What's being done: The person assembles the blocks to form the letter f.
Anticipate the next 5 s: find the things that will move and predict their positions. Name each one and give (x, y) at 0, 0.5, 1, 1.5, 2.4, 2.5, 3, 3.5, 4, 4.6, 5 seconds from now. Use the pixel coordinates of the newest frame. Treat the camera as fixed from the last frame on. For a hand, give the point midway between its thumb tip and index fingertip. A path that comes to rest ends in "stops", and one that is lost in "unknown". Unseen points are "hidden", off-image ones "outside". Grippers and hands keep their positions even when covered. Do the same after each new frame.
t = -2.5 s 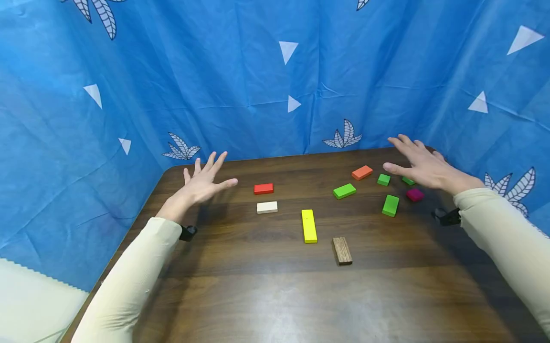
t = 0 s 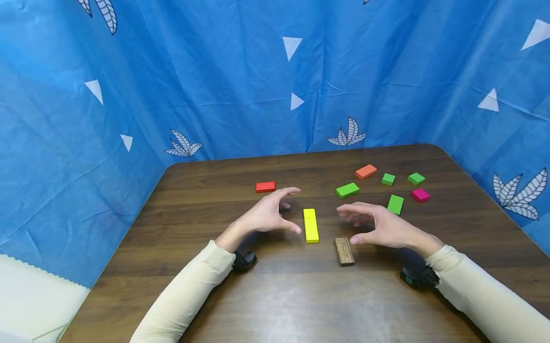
long yellow block: (311, 226) (311, 226) (310, 225) (312, 224) (317, 214) (318, 212) (320, 207) stops
brown wooden block: (345, 252) (345, 252) (343, 251) (343, 250) (334, 243) (333, 242) (327, 234) stops
left hand: (300, 212) (306, 219) (309, 227) (310, 225) (316, 213) (316, 212) stops
right hand: (345, 226) (343, 238) (341, 247) (341, 255) (331, 246) (330, 245) (327, 237) stops

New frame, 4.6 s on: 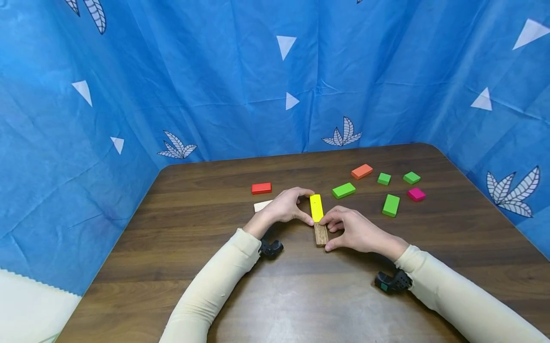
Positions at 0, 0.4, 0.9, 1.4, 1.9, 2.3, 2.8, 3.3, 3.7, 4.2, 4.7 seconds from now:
right hand: (323, 239) (322, 239) (321, 240) (320, 228) (317, 218) (317, 214) (328, 190) (338, 187) (341, 189) (341, 187) (337, 185)

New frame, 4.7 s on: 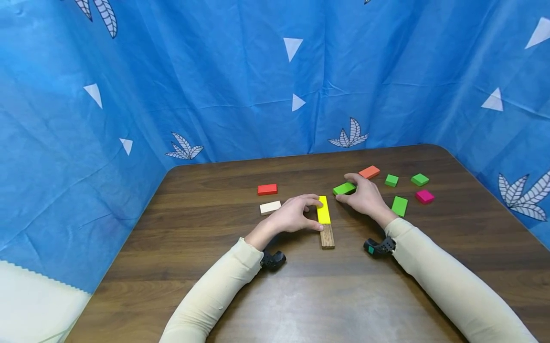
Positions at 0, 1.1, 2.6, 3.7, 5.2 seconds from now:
green rectangular block: (344, 189) (327, 189) (319, 188) stops
left hand: (324, 218) (325, 218) (325, 218) (326, 218) (286, 206)
right hand: (343, 186) (326, 187) (321, 184) (322, 198) (323, 209)

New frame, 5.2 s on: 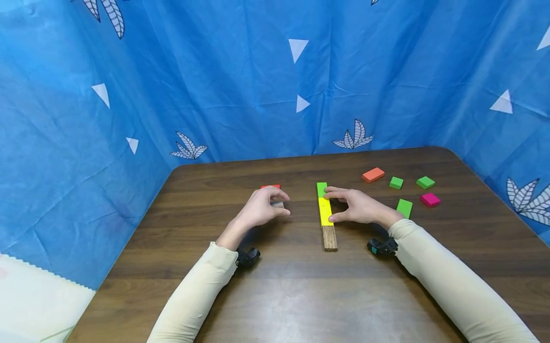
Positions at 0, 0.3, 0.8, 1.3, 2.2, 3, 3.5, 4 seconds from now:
cream white block: (275, 207) (275, 208) (274, 208) (287, 206) (306, 194) (308, 189) stops
left hand: (289, 207) (280, 210) (276, 212) (290, 209) (307, 193) (308, 188) stops

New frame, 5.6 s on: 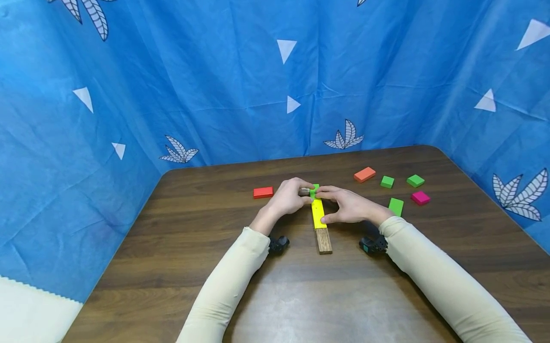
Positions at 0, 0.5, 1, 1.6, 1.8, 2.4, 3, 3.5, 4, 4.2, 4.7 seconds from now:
green rectangular block: (395, 208) (395, 208) (395, 208) (395, 208) (395, 208) (395, 208) (395, 208) (393, 210) (392, 210) (392, 210) (378, 203)
right hand: (318, 210) (321, 207) (331, 207) (351, 204) (361, 204) (383, 206) (387, 211) (388, 213) (388, 214) (387, 212) (374, 204)

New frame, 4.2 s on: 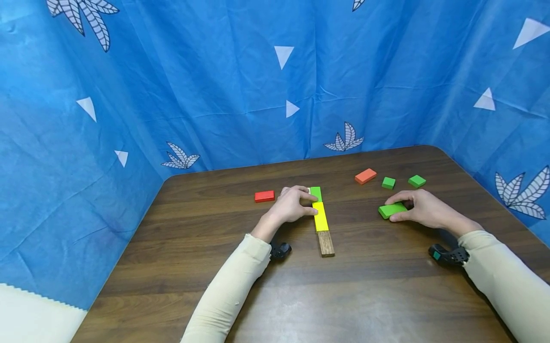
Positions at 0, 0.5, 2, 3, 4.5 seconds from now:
green rectangular block: (393, 211) (379, 204) (337, 189) (331, 191) (331, 191)
right hand: (388, 213) (375, 206) (333, 190) (326, 191) (324, 188)

